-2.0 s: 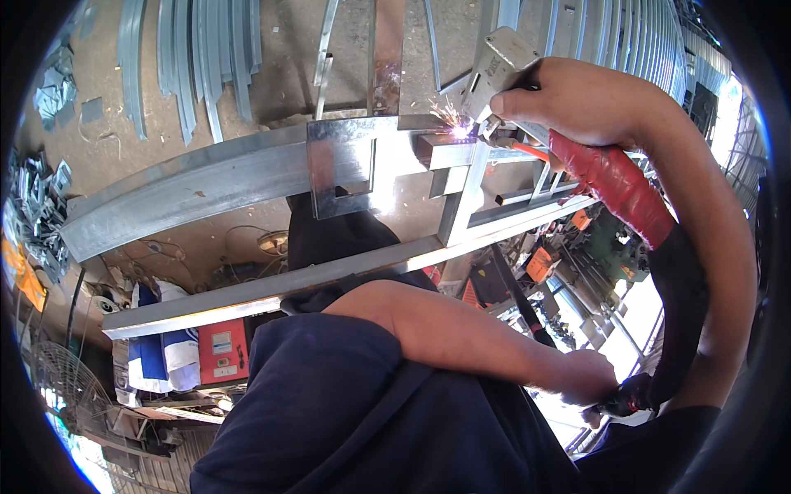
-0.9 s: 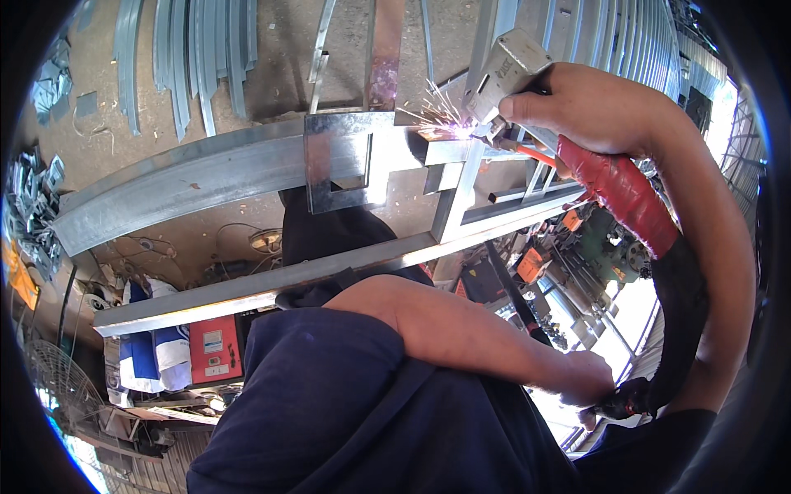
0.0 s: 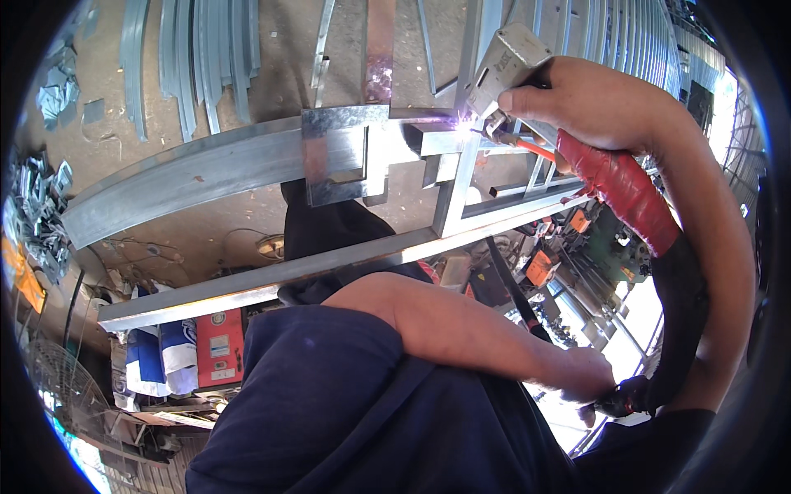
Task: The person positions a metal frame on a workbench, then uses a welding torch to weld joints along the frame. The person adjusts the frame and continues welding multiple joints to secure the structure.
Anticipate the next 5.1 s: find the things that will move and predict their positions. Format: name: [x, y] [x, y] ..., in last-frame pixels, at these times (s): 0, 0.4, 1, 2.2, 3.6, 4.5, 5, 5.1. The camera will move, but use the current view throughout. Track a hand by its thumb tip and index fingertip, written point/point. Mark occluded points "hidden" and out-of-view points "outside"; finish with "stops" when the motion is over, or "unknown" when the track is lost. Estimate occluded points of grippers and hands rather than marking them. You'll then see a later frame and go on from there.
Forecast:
silver welding torch with red-taped handle and cable: [517, 82] [612, 91] [645, 308] [668, 205] [522, 196] stops
left hand: [582, 429]/[580, 403] [537, 406]/[545, 389] [480, 287]/[482, 274] [500, 106]/[486, 89] [351, 214]/[339, 210] [351, 210]/[337, 205] unknown
right hand: [504, 101]/[528, 119] [629, 150]/[613, 135] [650, 332]/[660, 303] [656, 228]/[656, 205] [516, 207]/[501, 200] [511, 212]/[496, 202] stops

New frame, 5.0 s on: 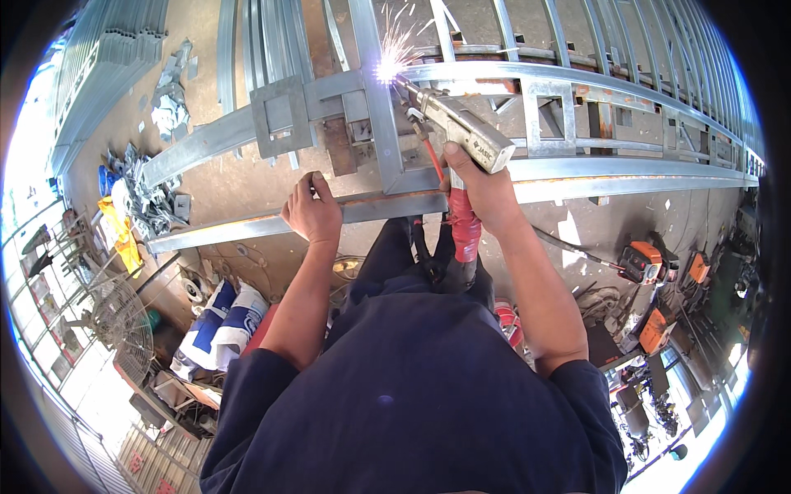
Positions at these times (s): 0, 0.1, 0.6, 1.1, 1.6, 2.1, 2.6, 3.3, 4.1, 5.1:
silver welding torch with red-taped handle and cable: [468, 132] [469, 132] [470, 139] [472, 144] [489, 151] [741, 214] [680, 115] [528, 8] [521, 11] [528, 12]
right hand: [447, 145]/[442, 144] [446, 146]/[442, 145] [448, 152]/[444, 153] [449, 157]/[446, 154] [474, 165]/[467, 161] [735, 241]/[726, 210] unknown

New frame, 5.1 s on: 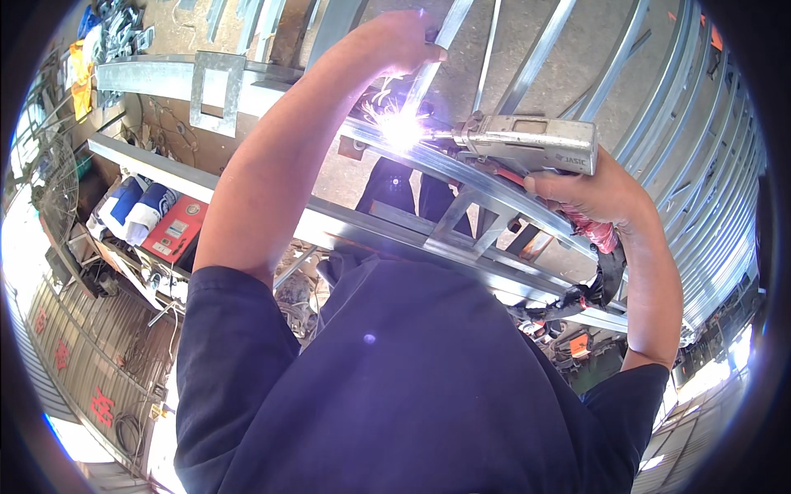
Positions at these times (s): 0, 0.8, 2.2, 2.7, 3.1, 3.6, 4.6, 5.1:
silver welding torch with red-taped handle and cable: [533, 144] [591, 195] [578, 186] [582, 191] [612, 216] stops
left hand: [442, 57]/[430, 38] [513, 87]/[497, 61] [509, 89]/[492, 67] [506, 89]/[491, 67] [530, 86]/[518, 49] [559, 123]/[547, 91] stops
right hand: [527, 184]/[524, 148] [587, 231]/[590, 196] [575, 221]/[571, 190] [580, 226]/[575, 191] [608, 247]/[608, 218] stops

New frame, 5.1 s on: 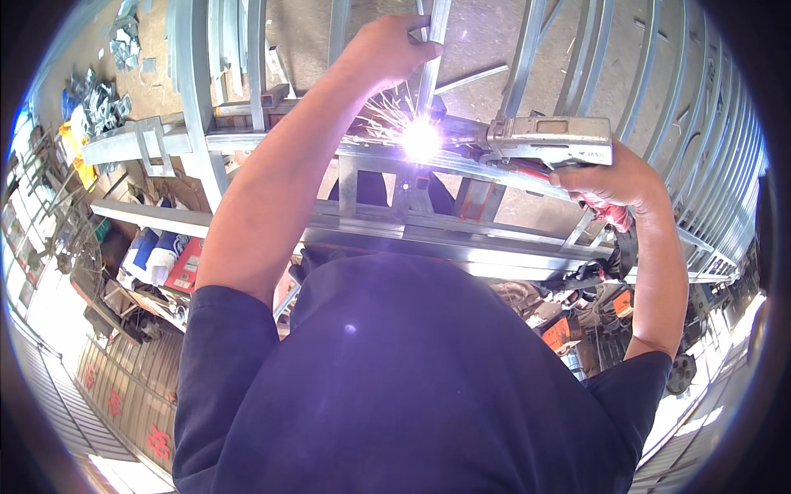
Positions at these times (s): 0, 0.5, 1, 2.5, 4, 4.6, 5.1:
silver welding torch with red-taped handle and cable: [551, 141] [624, 180] [603, 162] [603, 162] [466, 256] [419, 246] [401, 235]
left hand: [439, 49]/[424, 24] [466, 32]/outside [511, 73]/[492, 43] [515, 77]/[488, 38] [369, 183]/[338, 158] [405, 185]/[338, 157] [402, 184]/[342, 154]
right hand: [552, 183]/[552, 144] [617, 219]/[619, 189] [603, 206]/[604, 171] [605, 204]/[601, 166] [472, 281]/[467, 233] [437, 266]/[421, 228] [419, 254]/[402, 217]

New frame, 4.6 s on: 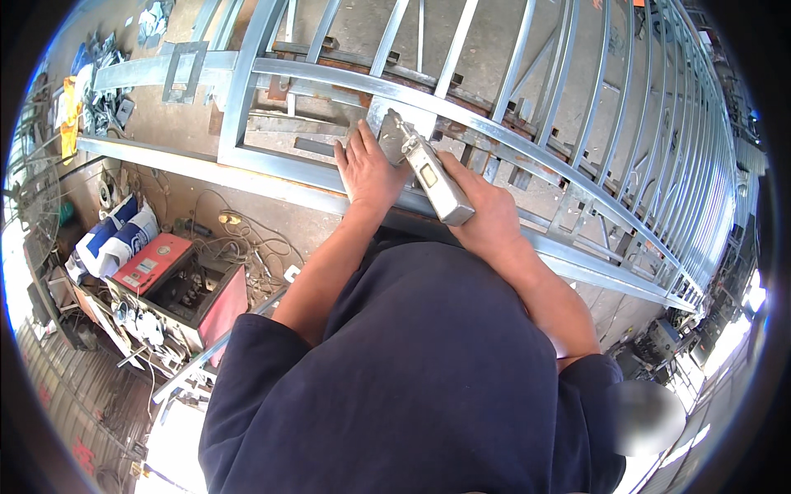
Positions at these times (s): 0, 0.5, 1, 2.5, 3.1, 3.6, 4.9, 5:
silver welding torch with red-taped handle and cable: [435, 179] [418, 168] [412, 172] [466, 199] [465, 192] [468, 193] [513, 191] [502, 183]
left hand: [408, 160]/[356, 120] [406, 160]/[359, 119] [398, 162]/[363, 118] [420, 160]/[368, 118] [415, 158]/[364, 117] [418, 159]/[367, 118] [385, 156]/[334, 125] [347, 166]/[295, 153]
right hand: [447, 210]/[444, 150] [430, 198]/[426, 142] [426, 201]/[420, 144] [471, 227]/[471, 175] [474, 220]/[472, 170] [475, 220]/[474, 168] [513, 228]/[510, 173] [507, 218]/[501, 172]

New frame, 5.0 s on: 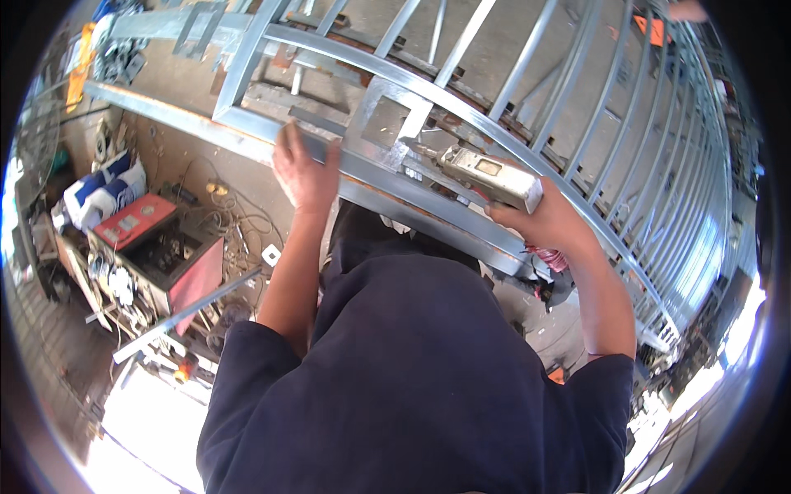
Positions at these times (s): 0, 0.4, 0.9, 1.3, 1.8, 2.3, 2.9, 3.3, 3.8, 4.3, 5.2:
silver welding torch with red-taped handle and cable: [491, 175] [449, 144] [436, 138] [436, 139] [438, 140] [443, 142] [481, 160] [481, 163] [481, 163] [484, 166] [641, 230]
left hand: [338, 143]/[289, 122] [284, 163]/[286, 167] [284, 166]/[287, 171] [284, 165]/[288, 171] [283, 166]/[287, 172] [283, 165]/[286, 172] [279, 164]/[284, 172] [278, 163]/[284, 171] [277, 162]/[284, 173] [276, 162]/[283, 172] [266, 157]/[277, 167]
right hand: [491, 211]/[491, 165] [448, 177]/[439, 150] [436, 168]/[429, 155] [435, 169]/[428, 155] [439, 170]/[432, 158] [444, 172]/[438, 160] [487, 192]/[481, 177] [485, 194]/[478, 180] [485, 194]/[479, 182] [487, 197]/[481, 184] [630, 260]/[632, 240]

